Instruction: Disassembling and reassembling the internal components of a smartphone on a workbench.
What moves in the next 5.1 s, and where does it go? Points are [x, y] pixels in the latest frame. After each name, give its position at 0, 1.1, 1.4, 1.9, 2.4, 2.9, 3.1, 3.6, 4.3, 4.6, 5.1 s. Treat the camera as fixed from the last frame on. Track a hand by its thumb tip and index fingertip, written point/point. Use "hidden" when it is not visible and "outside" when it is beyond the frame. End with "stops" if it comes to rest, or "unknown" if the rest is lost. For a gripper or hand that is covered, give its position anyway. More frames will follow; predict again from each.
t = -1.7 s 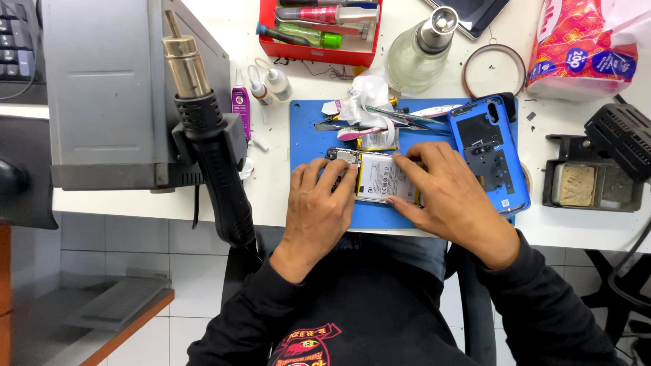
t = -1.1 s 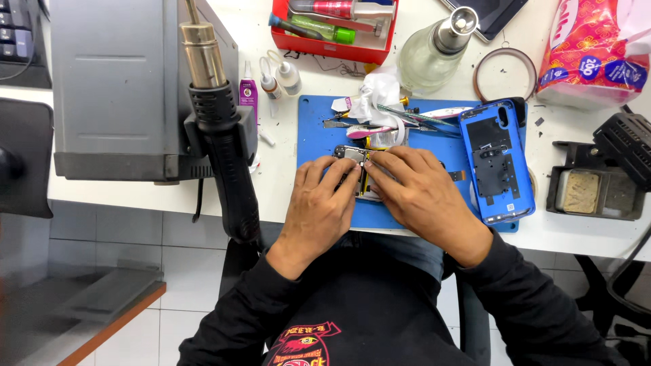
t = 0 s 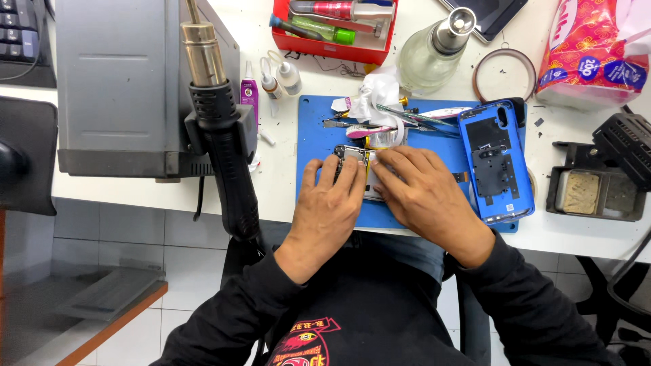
black flex ribbon cable: [458, 177] [458, 177] [458, 177] [458, 177] [446, 179] [435, 181] [411, 181] [401, 180] [388, 177] [407, 178] [412, 178]
left hand: [348, 185]/[363, 166] [348, 184]/[358, 168] [348, 184]/[359, 168] [347, 184]/[359, 168] [349, 189]/[363, 168] [401, 218]/[399, 187] [400, 218]/[401, 187] [382, 204]/[388, 190] [383, 206]/[388, 186] [376, 197]/[381, 177] [396, 211]/[402, 193]
right hand: [376, 182]/[371, 164] [372, 178]/[363, 162] [372, 178]/[362, 162] [386, 181]/[366, 166] [396, 171]/[390, 152] [429, 164]/[446, 133] [408, 204]/[422, 153] [399, 203]/[409, 158] [399, 192]/[397, 158] [407, 183]/[404, 155] [413, 183]/[410, 141]

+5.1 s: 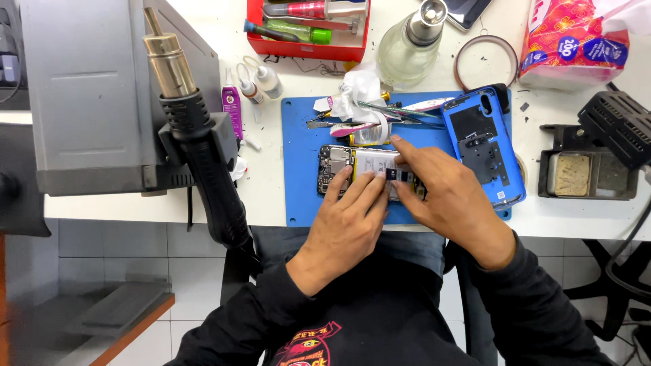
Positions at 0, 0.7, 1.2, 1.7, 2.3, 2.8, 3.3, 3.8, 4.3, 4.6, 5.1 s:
black flex ribbon cable: [399, 175] [373, 176] [372, 176] [372, 177] [371, 176] [371, 176] hidden hidden hidden hidden hidden
left hand: [386, 209]/[389, 190] [332, 186]/[338, 169] [323, 185]/[333, 166] [328, 193]/[339, 175] [336, 198]/[347, 177] [332, 198]/[348, 176] [330, 203]/[348, 177] [324, 199]/[339, 178] [316, 208]/[333, 181] [316, 202]/[333, 181] [314, 193]/[334, 181]
right hand: [400, 180]/[392, 138] [382, 181]/[376, 177] [378, 181]/[374, 182] [379, 181]/[374, 181] [379, 180]/[373, 180] [376, 181]/[372, 178] [361, 182]/[357, 176] [360, 182]/[350, 173] [358, 186]/[347, 174] [353, 188]/[341, 182] [352, 186]/[341, 181]

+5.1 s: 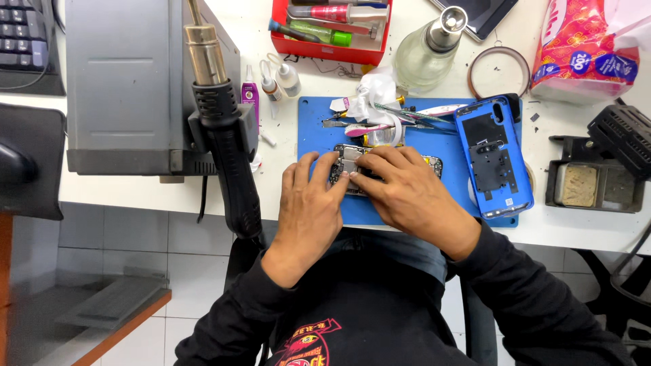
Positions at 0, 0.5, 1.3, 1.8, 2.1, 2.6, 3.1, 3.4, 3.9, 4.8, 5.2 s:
left hand: [327, 188]/[346, 178] [333, 187]/[347, 175] [338, 189]/[348, 176] [341, 191]/[348, 177] [353, 185]/[355, 173] [352, 181]/[358, 163] [346, 180]/[357, 156] [345, 180]/[358, 155] [346, 175]/[358, 153] [349, 181]/[357, 158] [353, 178]/[357, 158]
right hand: [364, 183]/[354, 178] [359, 187]/[355, 176] [421, 145]/[415, 132] [382, 159]/[375, 153] [375, 159]/[370, 149] [374, 160]/[369, 151] [373, 161]/[365, 150] [372, 160]/[364, 150] [371, 160]/[367, 151] [392, 129]/[386, 123] [386, 116]/[389, 117]

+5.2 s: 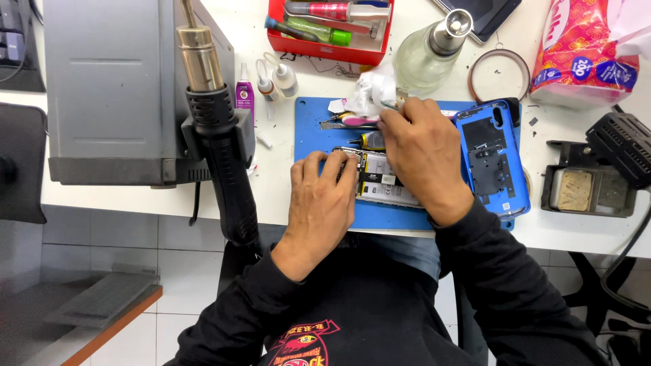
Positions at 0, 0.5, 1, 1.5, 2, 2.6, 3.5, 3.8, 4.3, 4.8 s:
silver and yellow glue tube: [374, 141] [374, 141] [377, 138] [375, 146] [422, 137] [369, 160] [294, 184] [297, 181] [335, 174] [337, 175]
small white glue cap: [264, 141] [264, 141] [264, 141] [264, 141] [264, 141] [264, 141] [271, 144] [271, 98] [395, 128] [384, 138]
left hand: [350, 182]/[355, 161] [350, 180]/[355, 162] [350, 180]/[354, 163] [352, 178]/[354, 161] [357, 169]/[363, 152] [374, 164]/[376, 156] [294, 184]/[281, 162] [298, 179]/[287, 154] [347, 171]/[348, 143] [354, 170]/[354, 142]
right hand: [384, 118]/[387, 119] [416, 124]/[410, 122] [374, 146]/[370, 134] [372, 146]/[369, 138] [424, 130]/[434, 120] [395, 151]/[389, 144] [277, 146]/[274, 142] [284, 133]/[277, 127] [400, 126]/[381, 120] [387, 134]/[367, 135]

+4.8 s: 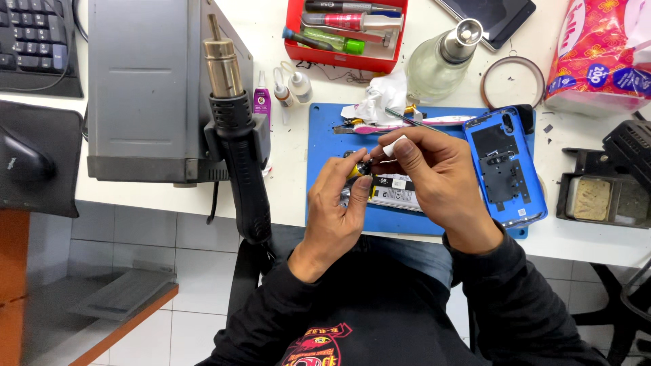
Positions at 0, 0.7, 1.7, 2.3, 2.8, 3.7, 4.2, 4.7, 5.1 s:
right hand: [398, 141]/[378, 142] [392, 142]/[374, 144] [385, 143]/[373, 148] [385, 143]/[373, 147] [387, 140]/[375, 145] [386, 139]/[374, 145] [388, 140]/[373, 147] [387, 140]/[372, 145] [381, 142]/[371, 146]

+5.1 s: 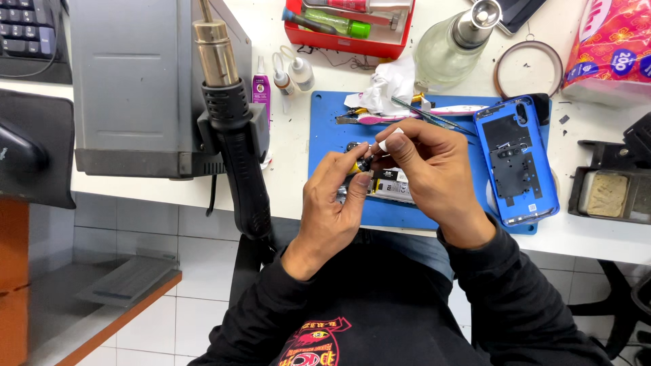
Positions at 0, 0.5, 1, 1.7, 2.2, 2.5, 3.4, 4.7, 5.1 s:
silver and yellow glue tube: [350, 176] [350, 176] [352, 171] [373, 166] [382, 159] [379, 156] [382, 160] [416, 128] [416, 130]
small white glue cap: [390, 139] [385, 144] [382, 153] [403, 159] [410, 155] [410, 153] [415, 163] [437, 129] [439, 128]
left hand: [365, 173]/[368, 142] [365, 173]/[369, 147] [365, 170]/[366, 147] [386, 168]/[390, 158] [392, 157]/[390, 141] [392, 155]/[385, 142] [385, 157]/[380, 127] [347, 145]/[348, 178] [346, 160]/[355, 172]
right hand: [387, 133]/[376, 138] [381, 139]/[373, 145] [373, 158]/[372, 144] [404, 151]/[400, 139] [413, 141]/[402, 133] [416, 148]/[404, 145] [409, 163]/[405, 159] [435, 129]/[440, 123] [479, 170]/[515, 135]

